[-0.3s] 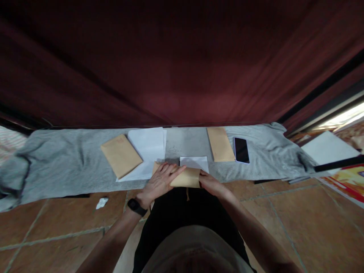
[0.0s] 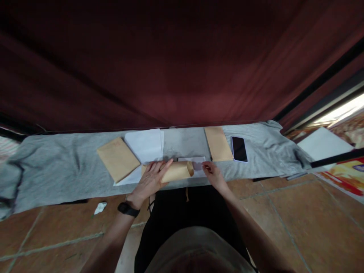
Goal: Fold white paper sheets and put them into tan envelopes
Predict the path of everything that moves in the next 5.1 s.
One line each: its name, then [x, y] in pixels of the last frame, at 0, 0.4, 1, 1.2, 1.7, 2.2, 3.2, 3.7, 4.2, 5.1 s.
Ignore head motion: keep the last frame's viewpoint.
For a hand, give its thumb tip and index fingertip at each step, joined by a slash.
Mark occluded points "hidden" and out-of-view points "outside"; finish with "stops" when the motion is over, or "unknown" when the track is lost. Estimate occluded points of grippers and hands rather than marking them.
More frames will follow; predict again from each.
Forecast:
tan envelope: [168, 171] [165, 169] [164, 169] [164, 169] [163, 169] [163, 170] [166, 171] [170, 171] [171, 170] [177, 165]
folded white paper sheet: [194, 167] [194, 167] [194, 166] [200, 163] [202, 163] [200, 164] [195, 167] [193, 165] [193, 164] hidden
left hand: [167, 180]/[172, 161] [165, 178]/[165, 159] [166, 179]/[165, 159] [166, 179]/[165, 158] [166, 180]/[164, 159] [167, 181]/[165, 161] [170, 184]/[169, 160] [174, 184]/[174, 160] [175, 183]/[175, 160] [174, 178]/[176, 180]
right hand: [202, 167]/[200, 165] [200, 170]/[207, 163] [204, 168]/[205, 168] [210, 165]/[210, 165] [214, 166]/[211, 166] [211, 165]/[210, 168] [200, 168]/[199, 174] [190, 171]/[188, 174] [190, 171]/[187, 175] [196, 170]/[196, 176]

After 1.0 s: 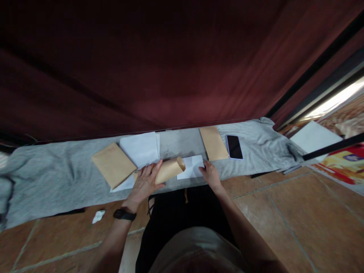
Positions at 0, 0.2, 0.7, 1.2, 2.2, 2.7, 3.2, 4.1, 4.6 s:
tan envelope: [162, 171] [161, 171] [160, 172] [160, 172] [163, 174] [167, 174] [168, 173] [174, 167] [173, 166]
folded white paper sheet: [191, 167] [196, 163] [197, 163] [196, 164] [192, 168] [189, 165] [189, 165] hidden hidden
left hand: [163, 182]/[161, 161] [163, 182]/[161, 161] [163, 183]/[160, 162] [165, 184]/[162, 163] [168, 186]/[166, 163] [172, 186]/[170, 162] [173, 185]/[171, 162] [171, 180]/[174, 182] [179, 174]/[178, 172]
right hand: [201, 168]/[202, 168] [207, 165]/[207, 165] [210, 166]/[208, 166] [208, 165]/[206, 168] [197, 168]/[197, 174] [188, 172]/[186, 176] [187, 172]/[185, 177] [193, 170]/[193, 177] [192, 171]/[188, 174]

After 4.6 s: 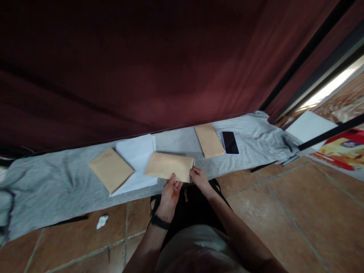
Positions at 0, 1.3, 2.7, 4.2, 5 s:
tan envelope: [169, 167] [180, 155] stops
left hand: [176, 174]/[174, 172] [180, 161]/[177, 159] [176, 162]/[174, 159] [189, 156]/[189, 147] [190, 170]/[192, 161]
right hand: [189, 170]/[185, 174] [194, 170]/[194, 176] [192, 171]/[189, 164] stops

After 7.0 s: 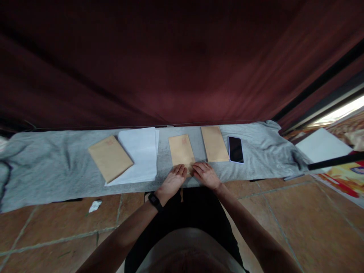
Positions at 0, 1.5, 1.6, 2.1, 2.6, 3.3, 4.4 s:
left hand: [180, 177]/[188, 171] [189, 159]/[191, 150] [190, 164]/[191, 154] [188, 180]/[191, 169] [184, 178]/[186, 166] [180, 165]/[181, 155] [182, 176]/[185, 172]
right hand: [194, 173]/[191, 168] [195, 170]/[189, 165] [196, 167]/[191, 162] [183, 153]/[179, 147] [181, 150]/[179, 141] [188, 180]/[185, 165] [191, 173]/[188, 172]

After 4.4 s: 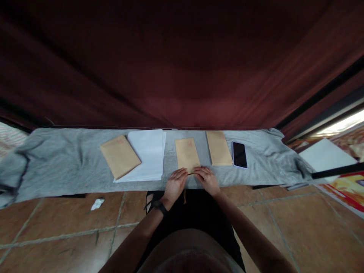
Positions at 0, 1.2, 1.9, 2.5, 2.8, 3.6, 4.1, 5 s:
left hand: [187, 177]/[189, 174] [187, 184]/[191, 174] [189, 185]/[191, 173] [193, 178]/[196, 167] [194, 169]/[197, 160] [194, 149]/[193, 140] [194, 160]/[196, 152] [188, 190]/[187, 173]
right hand: [196, 175]/[192, 173] [193, 178]/[188, 172] [195, 184]/[192, 173] [195, 183]/[193, 173] [194, 183]/[193, 173] [194, 182]/[192, 172] [194, 182]/[192, 172] [203, 181]/[201, 171]

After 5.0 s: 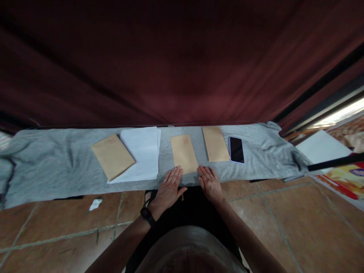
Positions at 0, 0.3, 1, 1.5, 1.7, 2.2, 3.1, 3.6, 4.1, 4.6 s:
left hand: [185, 188]/[183, 171] [182, 185]/[182, 171] [188, 188]/[187, 174] [183, 188]/[185, 173] [184, 189]/[182, 175] [181, 173]/[176, 163] [186, 170]/[180, 160] [179, 170]/[176, 158] [194, 175]/[196, 164] [191, 156]/[193, 147]
right hand: [200, 178]/[197, 169] [183, 185]/[181, 173] [194, 180]/[191, 170] [185, 183]/[184, 172] [192, 181]/[191, 169] [193, 179]/[193, 168] [190, 171]/[190, 172] [193, 175]/[188, 175] [192, 180]/[189, 170] [192, 180]/[189, 170]

